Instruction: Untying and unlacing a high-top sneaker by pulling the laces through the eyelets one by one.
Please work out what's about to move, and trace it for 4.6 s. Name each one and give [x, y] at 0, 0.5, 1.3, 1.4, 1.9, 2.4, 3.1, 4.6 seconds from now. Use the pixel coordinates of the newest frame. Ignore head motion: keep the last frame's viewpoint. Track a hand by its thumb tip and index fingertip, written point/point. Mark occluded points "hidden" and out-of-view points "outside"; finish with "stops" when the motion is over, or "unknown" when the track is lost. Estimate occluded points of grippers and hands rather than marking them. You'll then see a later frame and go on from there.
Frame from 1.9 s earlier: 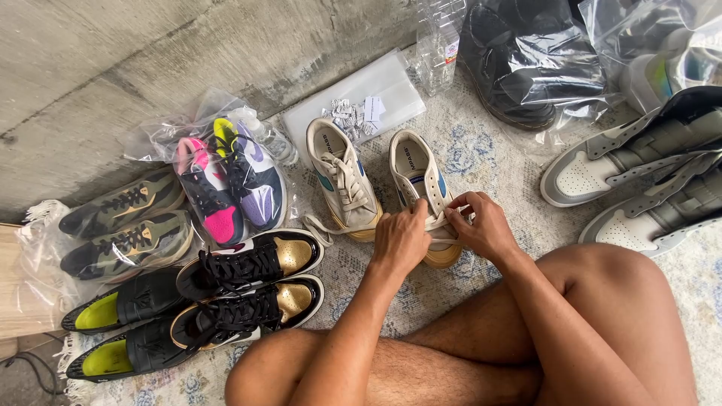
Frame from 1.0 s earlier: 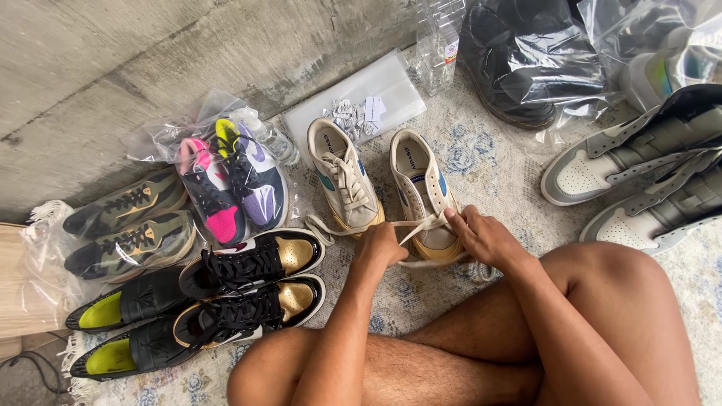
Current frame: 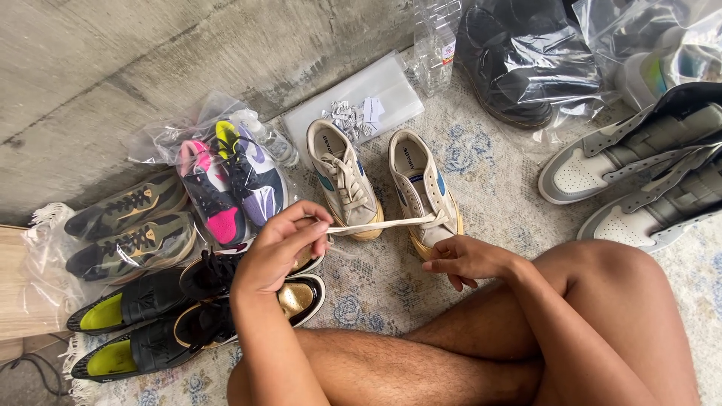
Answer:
off-white flat shoelace: [386, 224] [398, 225] [369, 228] [370, 227] [366, 228] [345, 228] [349, 232] [350, 235]
left hand: [325, 229]/[333, 219] [371, 221]/[373, 218] [441, 217]/[440, 222] [435, 212]/[439, 216] [432, 222]/[437, 224] [421, 209]/[417, 204] [425, 217]/[420, 212] [435, 206]/[424, 205]
right hand: [427, 268]/[435, 276] [448, 222]/[451, 221] [448, 215]/[448, 211] [448, 214]/[447, 211] [446, 221]/[446, 215] [435, 210]/[444, 222] [437, 220]/[449, 229] [446, 217]/[448, 225]

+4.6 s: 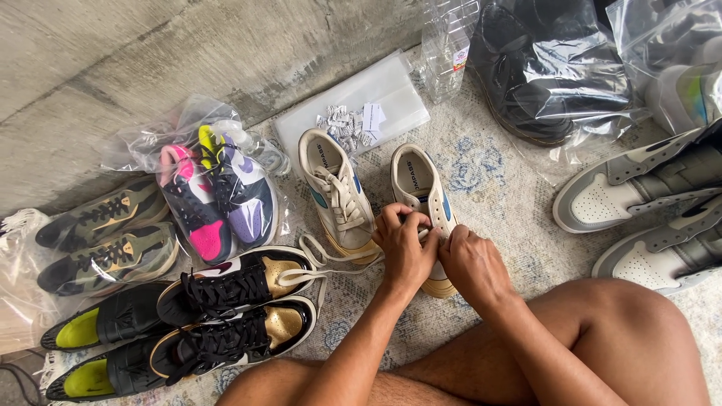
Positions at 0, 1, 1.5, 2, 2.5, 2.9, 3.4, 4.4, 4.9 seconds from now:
off-white flat shoelace: [344, 262] [344, 263] [343, 263] [339, 264] [353, 236] [401, 206] [400, 204] [395, 203] [394, 204]
left hand: [439, 232]/[426, 230] [441, 242]/[431, 238] [442, 240]/[430, 237] [437, 244]/[429, 243] [439, 240]/[423, 201] [388, 203]/[368, 198] [447, 236]/[440, 236] stops

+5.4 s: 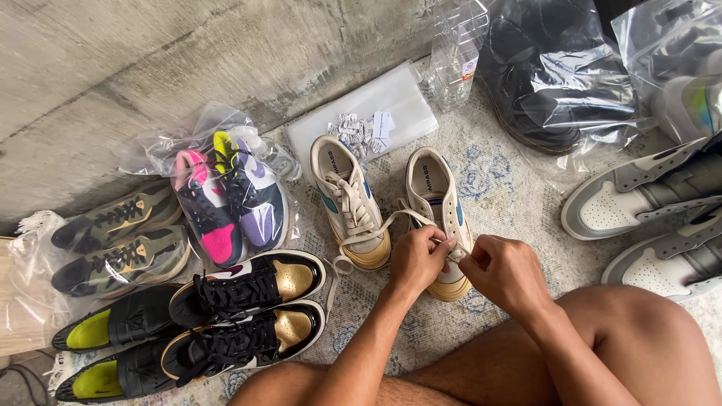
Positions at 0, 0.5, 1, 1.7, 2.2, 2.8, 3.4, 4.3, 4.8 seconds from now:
off-white flat shoelace: [405, 213] [408, 214] [411, 218] [413, 225] [414, 222] [419, 226] [454, 252] [425, 227] [424, 226]
left hand: [451, 241]/[449, 242] [452, 242]/[451, 243] [451, 244]/[451, 244] [449, 242]/[449, 244] [455, 233]/[451, 247] [451, 250]/[446, 265] [448, 237]/[446, 245] [464, 251]/[464, 257] [467, 258]/[466, 258]
right hand: [465, 261]/[481, 272] [468, 254]/[471, 260] [464, 254]/[469, 262] [466, 260]/[471, 270] [466, 262]/[471, 268] [467, 269]/[465, 271] [467, 265]/[473, 263] [479, 246]/[476, 262] [473, 254]/[476, 258]

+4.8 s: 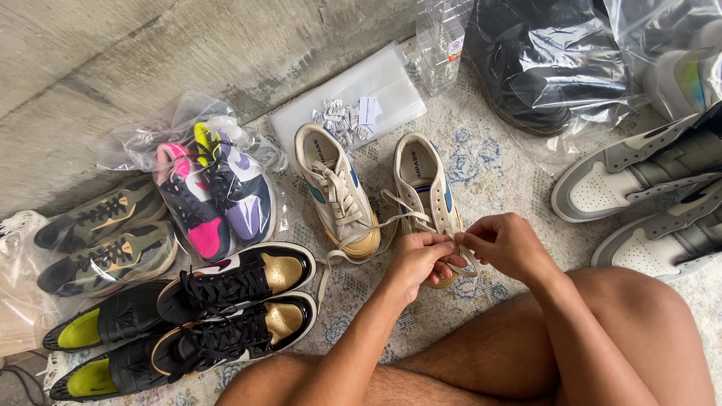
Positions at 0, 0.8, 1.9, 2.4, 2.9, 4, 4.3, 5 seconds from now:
off-white flat shoelace: [411, 214] [411, 214] [411, 215] [410, 215] [450, 233] [453, 230] [453, 229] [471, 233]
left hand: [454, 245]/[454, 245] [456, 246]/[453, 247] [456, 245]/[455, 248] [444, 237]/[441, 233] [442, 234]/[439, 232] [438, 230]/[438, 234] [441, 234]/[434, 234] [466, 242]/[468, 242]
right hand: [460, 241]/[464, 245] [469, 229]/[482, 249] [456, 234]/[457, 244] [449, 236]/[455, 242] [484, 239]/[485, 252] [505, 204]/[502, 220] [489, 211]/[485, 200] [482, 219]/[477, 198]

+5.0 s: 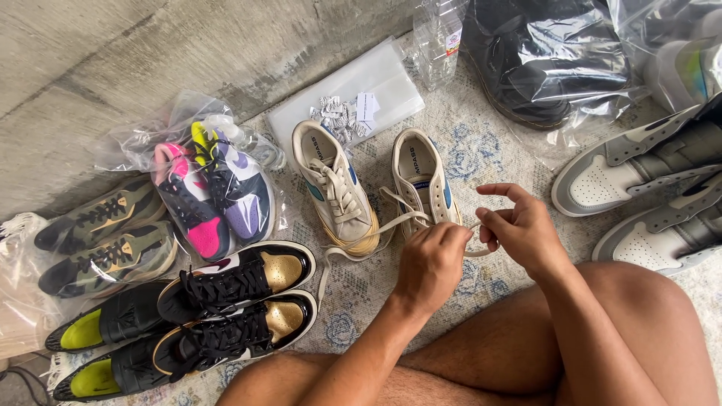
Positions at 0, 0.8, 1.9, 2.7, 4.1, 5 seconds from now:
left hand: [466, 237]/[469, 237] [461, 233]/[463, 235] [446, 219]/[448, 224] [449, 220]/[450, 225] [463, 236]/[461, 229] [451, 232]/[447, 233]

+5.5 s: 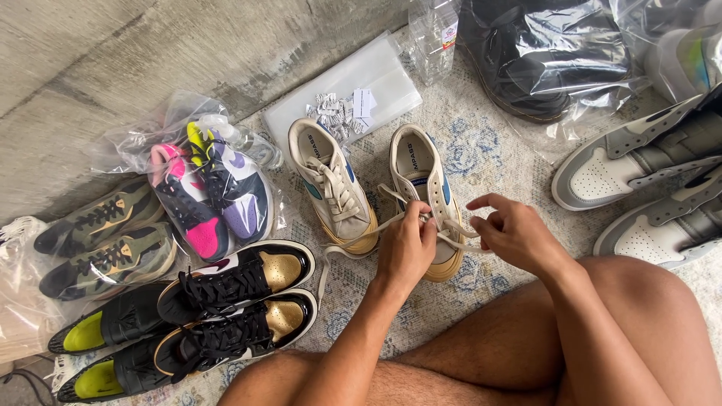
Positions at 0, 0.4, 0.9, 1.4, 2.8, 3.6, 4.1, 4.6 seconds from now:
off-white flat shoelace: [450, 227] [440, 229] [447, 238] [469, 233] [452, 235] [465, 235] [466, 265] [461, 361]
left hand: [433, 223]/[429, 214] [445, 249]/[437, 216] [451, 246]/[437, 213] [449, 241]/[429, 215] [423, 215]/[418, 214] [427, 227]/[419, 222] [424, 218]/[422, 202] [434, 243]/[434, 236]
right hand: [473, 227]/[466, 215] [451, 227]/[456, 235] [459, 231]/[472, 243] [508, 237]/[524, 256] [462, 232]/[464, 240] [505, 239]/[515, 258] [515, 223]/[507, 236] [453, 394]/[451, 380]

